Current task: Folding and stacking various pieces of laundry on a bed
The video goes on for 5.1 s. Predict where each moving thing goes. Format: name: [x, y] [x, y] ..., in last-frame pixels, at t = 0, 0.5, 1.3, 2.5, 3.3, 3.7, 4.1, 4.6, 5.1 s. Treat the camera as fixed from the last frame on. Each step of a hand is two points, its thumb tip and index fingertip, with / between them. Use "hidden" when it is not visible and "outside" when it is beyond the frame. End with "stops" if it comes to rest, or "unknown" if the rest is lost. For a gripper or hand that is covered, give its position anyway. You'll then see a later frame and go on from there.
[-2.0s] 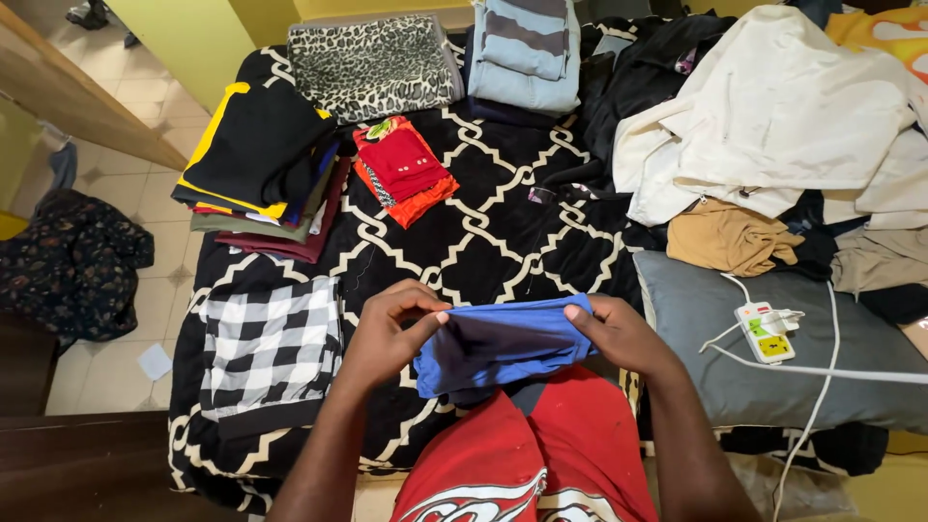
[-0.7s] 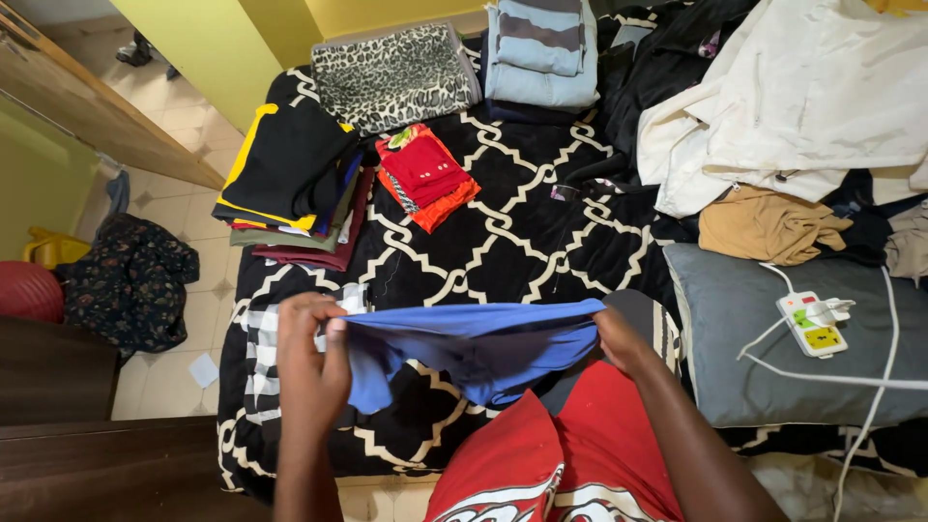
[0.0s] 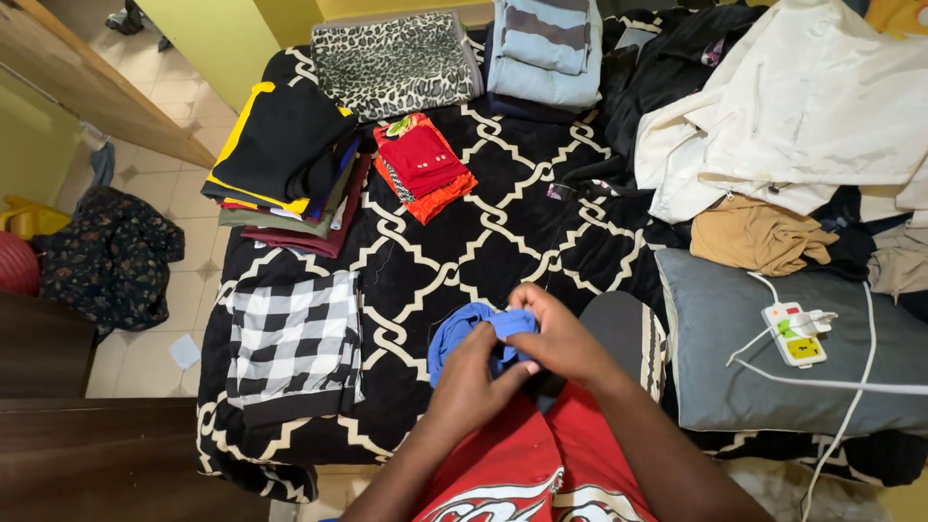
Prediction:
blue T-shirt: [471, 334] [474, 344] [442, 339] [478, 342] [475, 289] [480, 263] [500, 280] [493, 278] [467, 285]
left hand: [538, 369]/[511, 346] [476, 370]/[471, 300] [393, 368]/[380, 302] [452, 338]/[431, 269] [340, 311]/[328, 295] [322, 267]/[321, 270] [326, 262]/[334, 274] [363, 286]/[367, 286] [261, 254]/[275, 258]
right hand: [503, 340]/[512, 320] [527, 309]/[520, 293] [518, 318]/[508, 312] [550, 343]/[529, 358] [654, 181]/[657, 175] [695, 131]/[686, 121] [688, 129]/[683, 143] [691, 134]/[688, 152] [644, 215]/[669, 223]

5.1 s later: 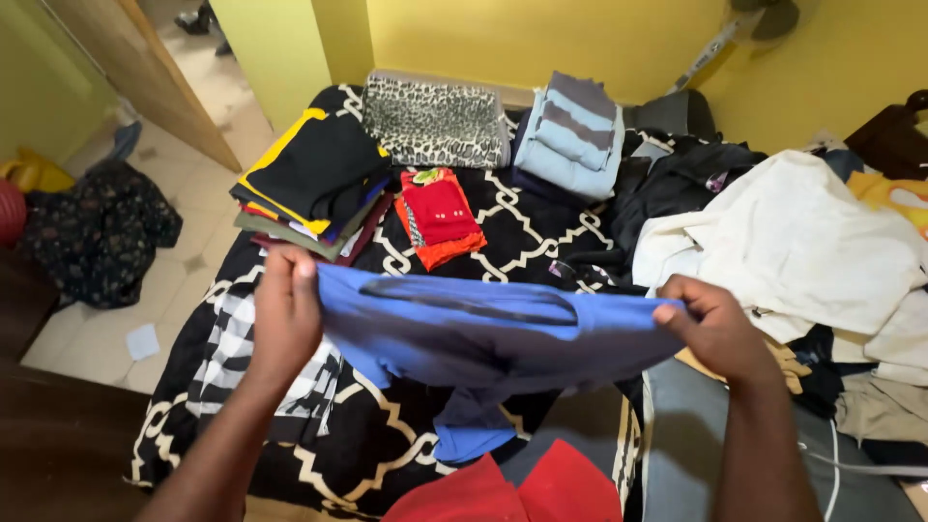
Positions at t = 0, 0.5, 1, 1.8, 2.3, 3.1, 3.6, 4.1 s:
blue T-shirt: [486, 336] [504, 339] [507, 329] [516, 195] [582, 162] [507, 324] [475, 381] [452, 383]
left hand: [301, 263]/[312, 269] [352, 317]/[347, 319] [320, 275]/[329, 279] [231, 32]/[211, 98] outside/[124, 55] [378, 194]/[386, 210] [465, 339]/[474, 317] [484, 363]/[478, 328]
right hand: [657, 308]/[678, 320] [694, 267]/[726, 302] [694, 288]/[712, 320] [842, 96]/[817, 132] unknown

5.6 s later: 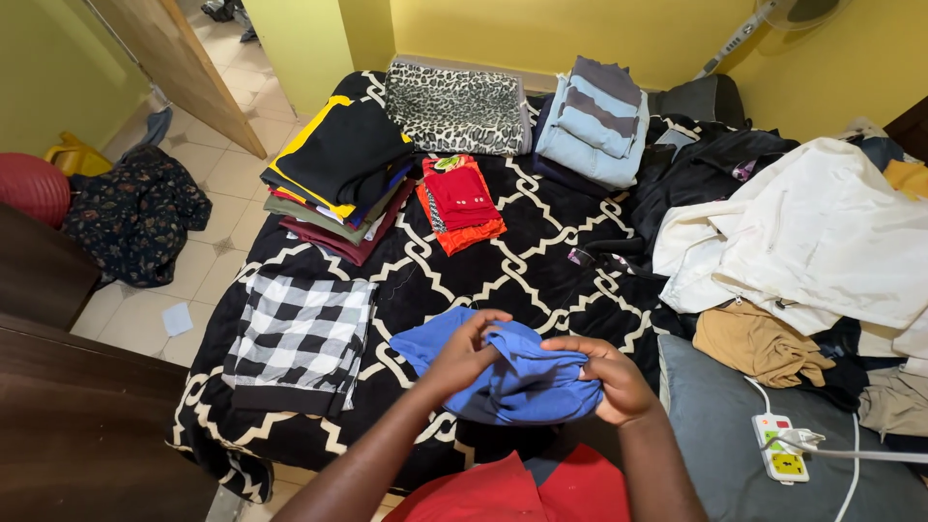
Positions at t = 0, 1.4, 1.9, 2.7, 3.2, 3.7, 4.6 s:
blue T-shirt: [508, 370] [509, 365] [556, 294] [561, 246] [533, 243] [533, 258] [533, 260]
left hand: [503, 349]/[510, 323] [524, 334]/[521, 310] [586, 255]/[563, 236] [614, 82]/[592, 69] [606, 56]/[565, 50] [600, 71]/[561, 63] [605, 86]/[566, 67]
right hand: [580, 379]/[545, 345] [565, 379]/[550, 329] [568, 317]/[583, 262] [587, 295]/[660, 206] [544, 305]/[566, 293] [566, 300]/[568, 290] [510, 353]/[551, 370]

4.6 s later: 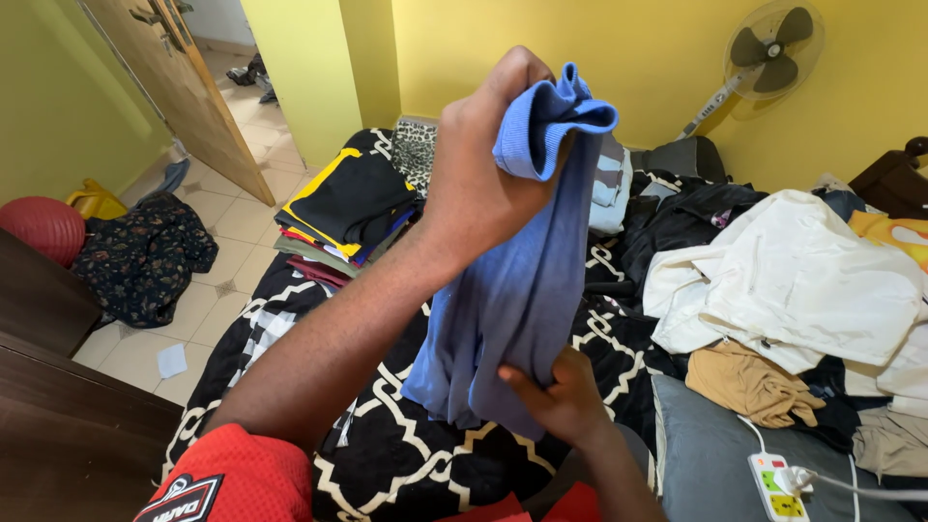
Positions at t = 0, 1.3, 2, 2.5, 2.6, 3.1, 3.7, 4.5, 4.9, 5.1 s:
blue T-shirt: [522, 276] [626, 219] [601, 169] [550, 242] [528, 303] [489, 384] [486, 367] [492, 370] stops
left hand: [569, 129]/[538, 115] [447, 27]/[432, 27] [451, 42]/[454, 40] [424, 160]/[432, 166] [404, 264]/[409, 261] [349, 504]/[374, 493] outside/[394, 492] [390, 499]/[387, 483] [379, 496]/[379, 504] [368, 489]/[368, 498]
right hand: [505, 371]/[543, 389] [867, 251]/[892, 236] [791, 168]/[817, 158] [713, 325]/[708, 317] [642, 384]/[642, 377] [542, 498]/[524, 497] [487, 458]/[467, 458] [443, 496]/[433, 473] [444, 503]/[428, 480] [442, 504]/[424, 486]

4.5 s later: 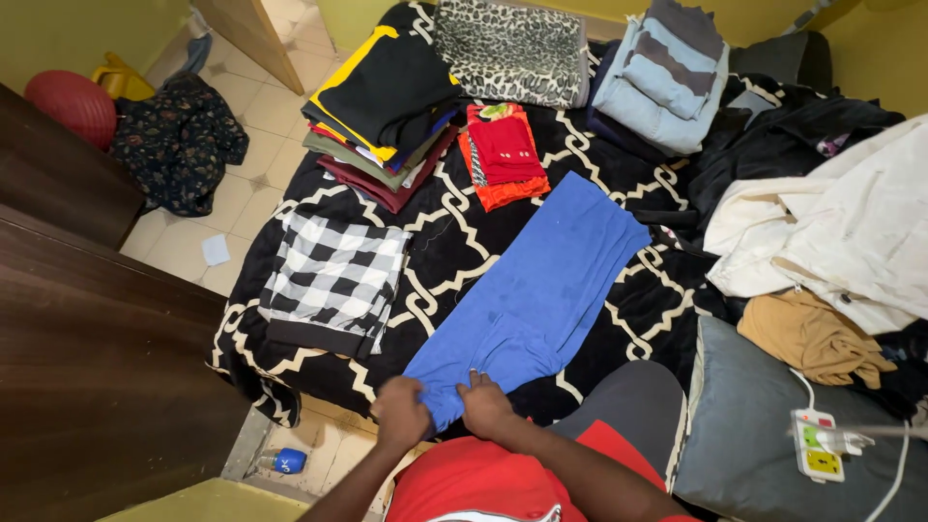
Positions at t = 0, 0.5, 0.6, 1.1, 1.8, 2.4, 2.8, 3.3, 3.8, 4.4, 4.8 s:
blue T-shirt: [529, 297] [529, 300] [526, 305] [525, 313] [538, 305] [534, 303] [537, 299] [534, 312] [533, 332] [531, 318] [536, 315]
left hand: [420, 408]/[418, 393] [410, 404]/[410, 411] [400, 400]/[399, 407] [439, 343]/[440, 326] [459, 361]/[454, 348] [439, 354]/[428, 345] [485, 363]/[471, 367] [450, 362]/[446, 350] [490, 287]/[496, 289] [513, 338]/[501, 349] [523, 325]/[527, 323]
right hand: [470, 410]/[461, 387] [471, 416]/[456, 393] [470, 419]/[453, 399] [468, 418]/[456, 410] [510, 383]/[528, 379] [516, 403]/[530, 383] [484, 407]/[491, 355] [512, 406]/[489, 384] [532, 340]/[540, 316] [538, 383]/[533, 376] [554, 385]/[548, 384]

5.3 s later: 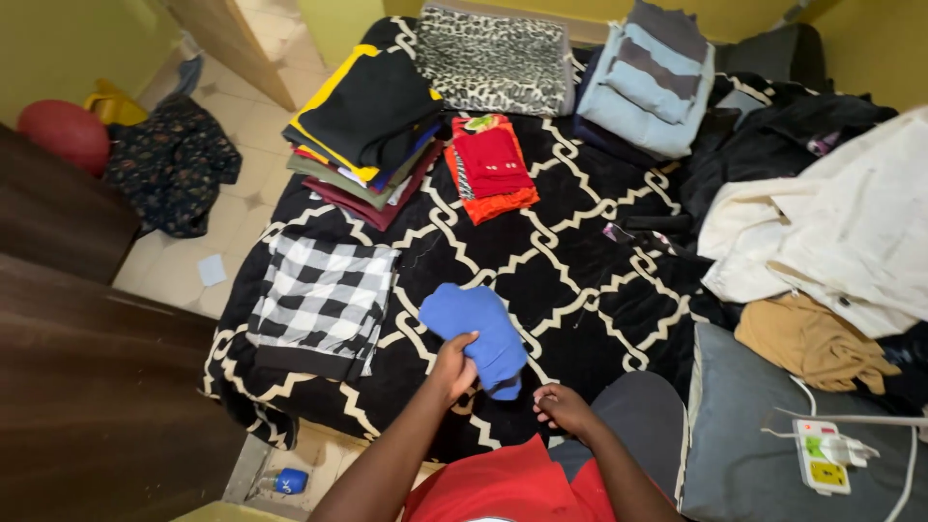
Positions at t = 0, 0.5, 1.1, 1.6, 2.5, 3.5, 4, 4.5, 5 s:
blue T-shirt: [476, 334] [414, 321] [366, 146] [366, 29] [373, 109] stops
tan garment: [812, 342] [812, 342] [812, 342] [812, 342] [812, 342] [812, 342] [818, 341] [824, 333] [512, 352]
left hand: [476, 332]/[482, 325] [406, 321]/[411, 310] [351, 120]/[375, 127] outside [410, 181]/[410, 165] unknown
right hand: [539, 397]/[533, 399] [538, 388]/[532, 391] [566, 352]/[559, 352] [571, 347]/[563, 352] [558, 341]/[552, 344] [715, 343]/[719, 342] [786, 341]/[806, 354] [788, 327]/[783, 314] [588, 405]/[568, 419]

